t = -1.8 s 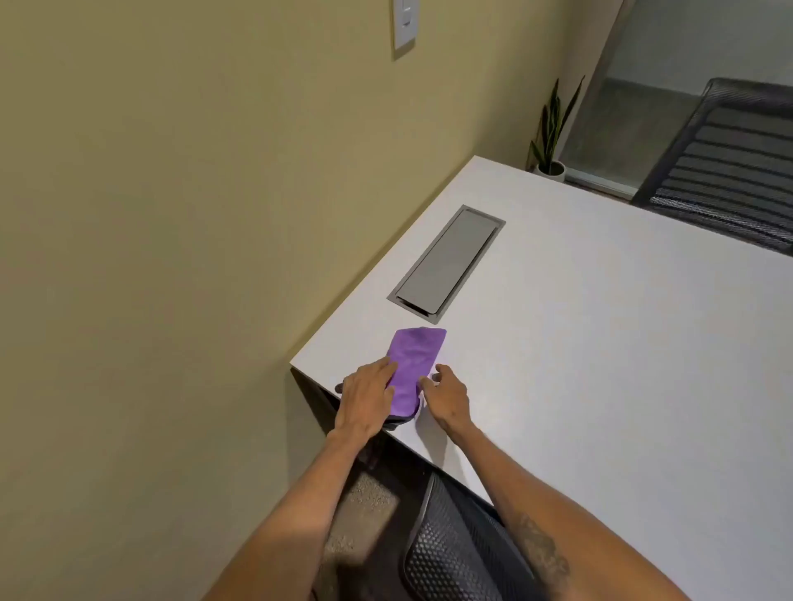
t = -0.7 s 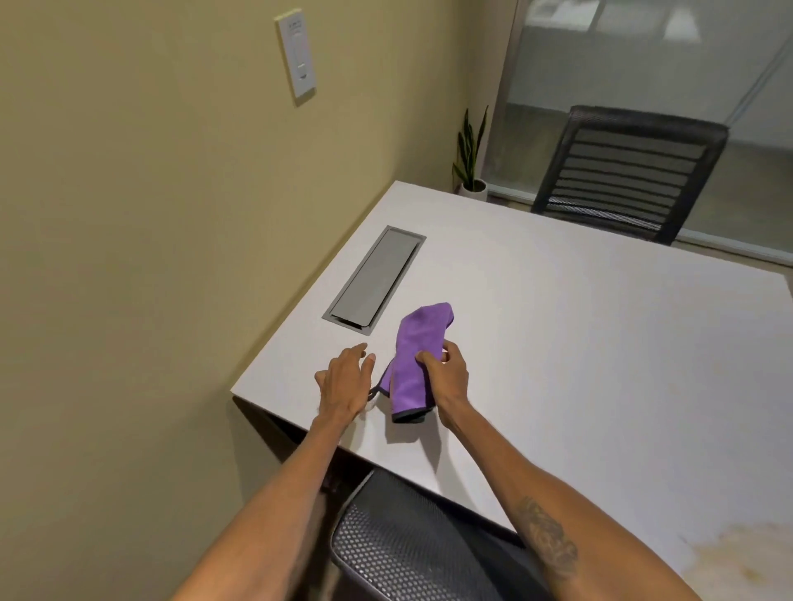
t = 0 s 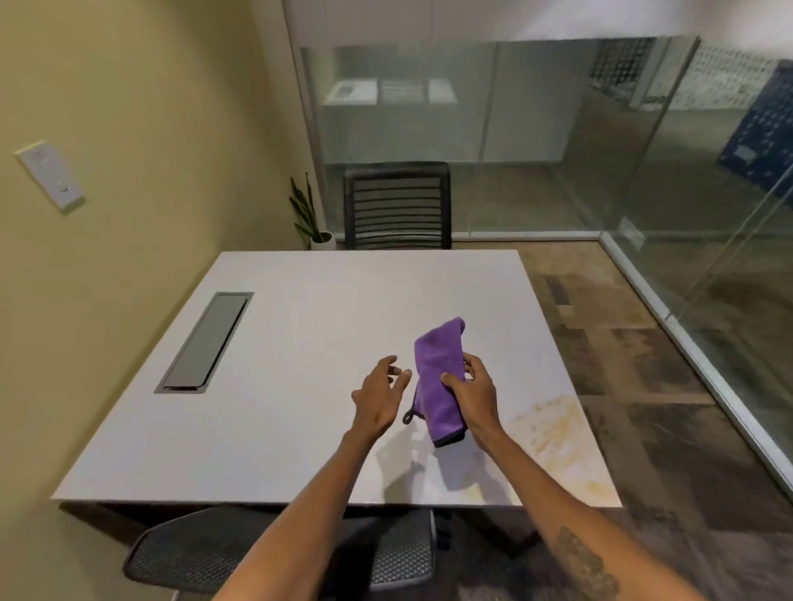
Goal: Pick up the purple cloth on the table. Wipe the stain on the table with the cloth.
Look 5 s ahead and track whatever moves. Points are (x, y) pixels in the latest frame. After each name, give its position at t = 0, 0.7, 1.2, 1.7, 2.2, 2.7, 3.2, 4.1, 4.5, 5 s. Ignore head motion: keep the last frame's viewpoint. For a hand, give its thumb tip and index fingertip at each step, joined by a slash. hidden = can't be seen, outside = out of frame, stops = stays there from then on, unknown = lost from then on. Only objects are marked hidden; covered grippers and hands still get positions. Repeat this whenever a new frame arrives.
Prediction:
purple cloth with black trim: (440, 382) (650, 447) (664, 486) (683, 527) (627, 510) (568, 461) (567, 459) (573, 452) (572, 435) (558, 425)
left hand: (408, 371)/(397, 361) (634, 412)/(630, 404) (670, 458)/(669, 446) (675, 508)/(663, 497) (604, 472)/(601, 470) (541, 420)/(533, 421) (481, 407)/(477, 408) (453, 413)/(451, 394) stops
right hand: (444, 371)/(455, 357) (656, 457)/(675, 432) (716, 476)/(703, 426) (697, 509)/(703, 483) (659, 480)/(657, 477) (582, 428)/(578, 415) (558, 432)/(573, 416) (543, 428)/(576, 415) (560, 409)/(572, 393) (527, 408)/(539, 385)

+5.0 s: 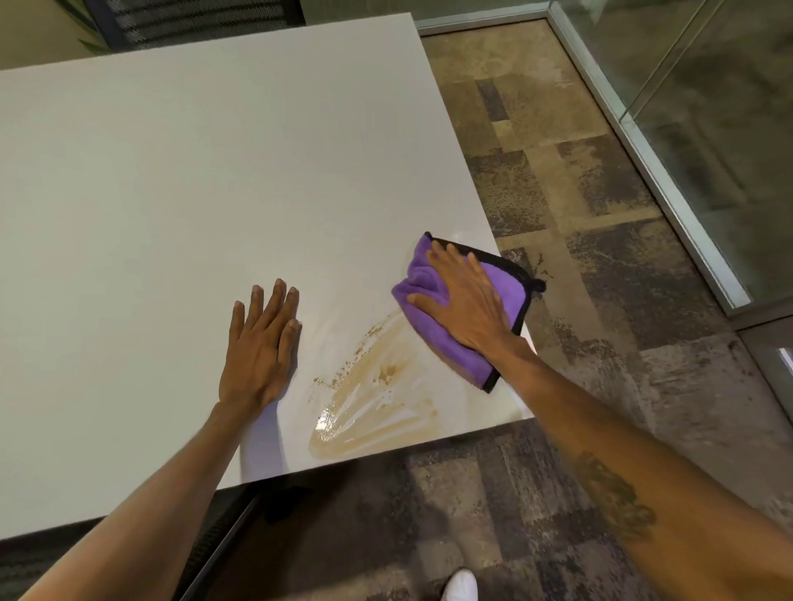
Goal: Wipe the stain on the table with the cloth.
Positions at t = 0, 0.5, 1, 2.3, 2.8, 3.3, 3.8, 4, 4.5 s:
purple cloth with black trim: (463, 307) (493, 364) (450, 317) (455, 417) (462, 385) (449, 417) (365, 396) (353, 432) (428, 434)
left hand: (287, 323)/(288, 289) (281, 347)/(280, 308) (275, 344)/(274, 306) stops
right hand: (412, 292)/(435, 246) (446, 334)/(470, 296) (400, 302)/(411, 263) (422, 438)/(409, 376) (408, 368)/(423, 317) (402, 404)/(410, 349) (307, 414)/(302, 355) (305, 470)/(281, 414) (383, 456)/(359, 401)

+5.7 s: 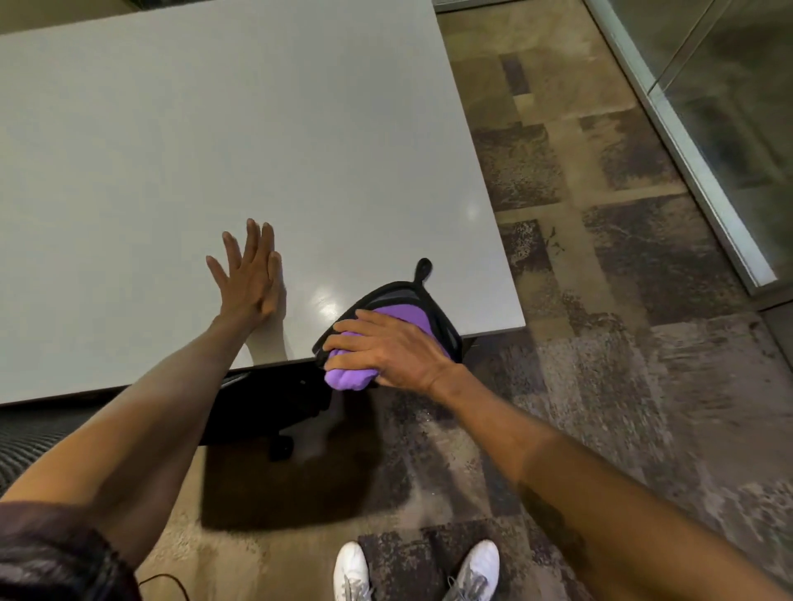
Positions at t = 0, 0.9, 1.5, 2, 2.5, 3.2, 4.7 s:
purple cloth with black trim: (389, 335) (408, 339) (324, 344) (350, 338) (514, 323) (570, 329) (471, 214)
right hand: (371, 370)/(339, 357) (377, 360)/(343, 327) (294, 371)/(260, 351) (333, 376)/(299, 369) (488, 351)/(450, 344) (557, 291)/(555, 277) (431, 171)/(443, 157)

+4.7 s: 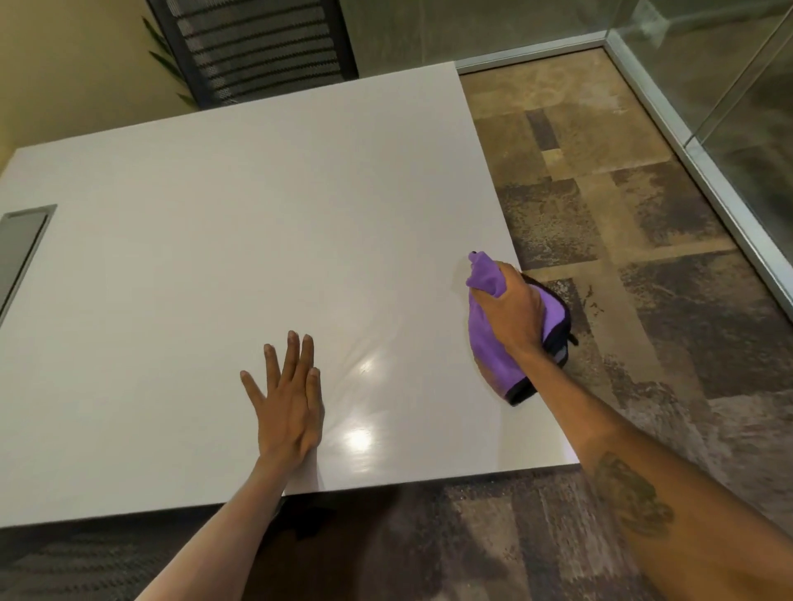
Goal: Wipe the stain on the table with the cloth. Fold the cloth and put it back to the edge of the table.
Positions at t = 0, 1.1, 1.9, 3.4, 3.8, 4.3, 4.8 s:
purple cloth with black trim: (515, 330) (501, 400) (359, 478) outside outside outside outside
left hand: (310, 372)/(301, 339) (300, 374)/(299, 344) (279, 370)/(287, 356) outside outside outside outside
right hand: (473, 286)/(484, 268) (460, 352)/(465, 324) (299, 475)/(302, 438) outside unknown

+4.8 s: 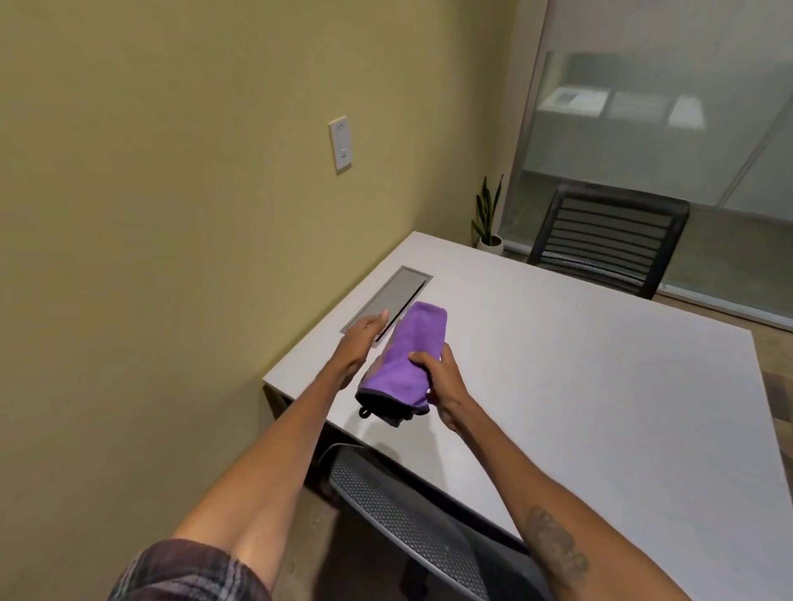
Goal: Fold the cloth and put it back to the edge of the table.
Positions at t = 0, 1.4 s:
purple cloth with black trim: (404, 362) (346, 379)
left hand: (389, 314)/(384, 322) (332, 391)/(305, 377)
right hand: (409, 354)/(420, 340) (350, 381)/(364, 370)

